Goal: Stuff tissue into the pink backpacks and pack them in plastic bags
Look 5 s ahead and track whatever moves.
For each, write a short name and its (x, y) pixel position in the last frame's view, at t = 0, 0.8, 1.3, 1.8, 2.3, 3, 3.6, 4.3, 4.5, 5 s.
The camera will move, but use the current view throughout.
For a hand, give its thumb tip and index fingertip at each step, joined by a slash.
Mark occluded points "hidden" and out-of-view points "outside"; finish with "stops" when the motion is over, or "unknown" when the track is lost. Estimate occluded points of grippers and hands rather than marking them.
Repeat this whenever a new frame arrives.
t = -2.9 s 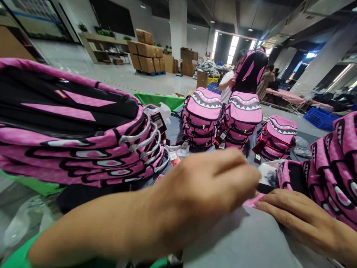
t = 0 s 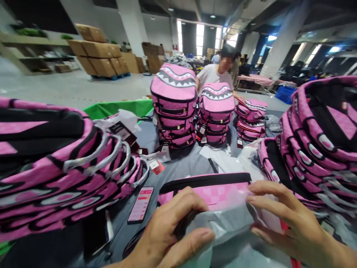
pink shark-mouth backpack: (209, 205) (208, 211) (221, 212) (227, 223) (217, 208) (219, 217) (223, 233) (220, 230) (219, 227) (218, 221)
large white tissue sheet: (229, 234) (228, 243) (227, 254) (227, 221) (220, 184) (225, 191) (230, 205) (230, 247) outside outside
left hand: (212, 233)/(209, 225) (201, 257)/(204, 231) (204, 263)/(199, 236) (199, 220)/(202, 219) (206, 205)/(200, 192) (227, 224)/(204, 187) (202, 192)/(206, 197) (206, 255)/(199, 253) outside outside
right hand: (258, 218)/(251, 200) (246, 260)/(243, 221) (276, 256)/(261, 227) (251, 208)/(261, 216) (239, 184)/(247, 187) (246, 192)/(249, 196) (240, 211)/(249, 212) (256, 236)/(259, 243) outside/(249, 255) outside

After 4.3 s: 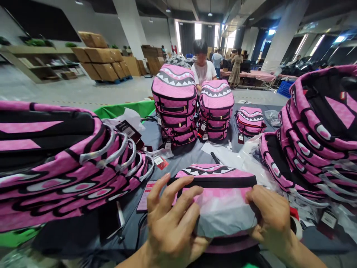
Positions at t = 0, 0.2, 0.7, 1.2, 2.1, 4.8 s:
large white tissue sheet: (226, 217) (224, 243) (220, 240) (221, 254) (229, 258) (228, 229)
left hand: (205, 221)/(199, 221) (204, 262)/(190, 243) (211, 257)/(198, 250) outside/(201, 260) unknown
right hand: (251, 211)/(251, 215) (249, 255)/(242, 223) (238, 238)/(236, 238) (225, 240)/(235, 237) (232, 256)/(242, 238) (232, 218)/(249, 206)

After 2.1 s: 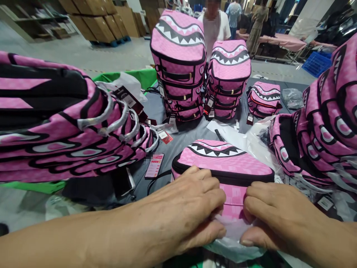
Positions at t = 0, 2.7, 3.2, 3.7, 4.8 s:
pink shark-mouth backpack: (226, 182) (231, 182) (222, 179) (219, 175) (234, 173)
large white tissue sheet: (234, 238) (237, 212) (219, 223) (221, 212) (239, 142)
right hand: (239, 240)/(249, 219) (242, 201)/(262, 191) (253, 239)/(277, 232) (258, 211)/(265, 216) (294, 146)/(274, 144)

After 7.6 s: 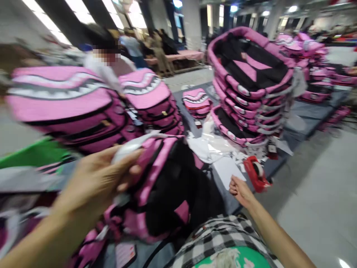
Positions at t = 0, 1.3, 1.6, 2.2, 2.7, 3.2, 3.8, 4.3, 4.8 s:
pink shark-mouth backpack: (165, 190) (149, 212) (141, 218) (156, 179) (157, 166) (143, 170) (143, 170) (143, 170) (152, 166)
large white tissue sheet: (137, 145) (142, 156) (132, 162) (109, 157) (122, 141) (111, 150) stops
small white tissue sheet: (226, 171) (226, 171) (226, 171) (226, 171) (226, 171) (226, 171) (222, 167) (216, 185) (187, 210)
left hand: (146, 150)/(143, 153) (147, 143)/(153, 154) (140, 131)/(148, 152) (122, 186)/(118, 177) (143, 158)/(129, 153) (169, 217)/(166, 212) (222, 196)/(218, 172) (216, 192)/(214, 184) (144, 200)/(131, 201)
right hand: (229, 170)/(234, 179) (144, 151)/(159, 155) (123, 150)/(149, 153) (165, 215)/(172, 183) (179, 172)/(179, 164) (222, 176)/(224, 175) (217, 180)/(220, 182) (211, 181)/(215, 177) (192, 196)/(190, 199)

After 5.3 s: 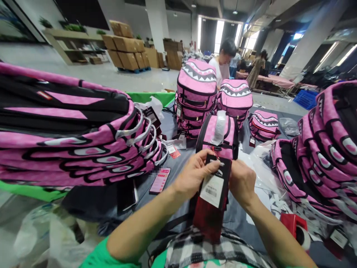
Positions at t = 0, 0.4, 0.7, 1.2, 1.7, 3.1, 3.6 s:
small white tissue sheet: (223, 182) (217, 167) (215, 182) (219, 168) (224, 172) (213, 152) (210, 146)
left hand: (221, 161)/(214, 159) (212, 171)/(215, 170) (205, 174)/(217, 177) (211, 175)/(211, 167) (205, 148)/(205, 155) (205, 147)/(207, 150) (210, 149)/(212, 146)
right hand: (222, 167)/(223, 172) (225, 149)/(229, 156) (224, 156)/(230, 164) (225, 161)/(226, 165) (227, 151)/(236, 158) (223, 142)/(215, 139) (213, 145)/(210, 144)

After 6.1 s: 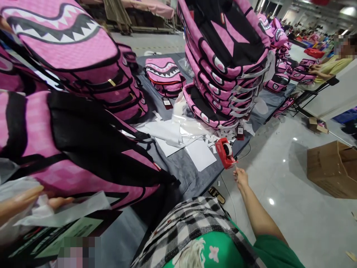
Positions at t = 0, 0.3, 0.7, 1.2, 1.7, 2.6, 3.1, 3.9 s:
pink shark-mouth backpack: hidden (51, 176) outside outside (11, 184) (98, 155) outside (121, 178)
small white tissue sheet: hidden (39, 203) (19, 200) (22, 205) (62, 197) (46, 200) outside hidden
right hand: (233, 161)/(232, 162) (190, 161)/(195, 167) outside/(29, 179) (18, 178)/(48, 178) (52, 176)/(35, 176) (150, 195)/(151, 199) unknown

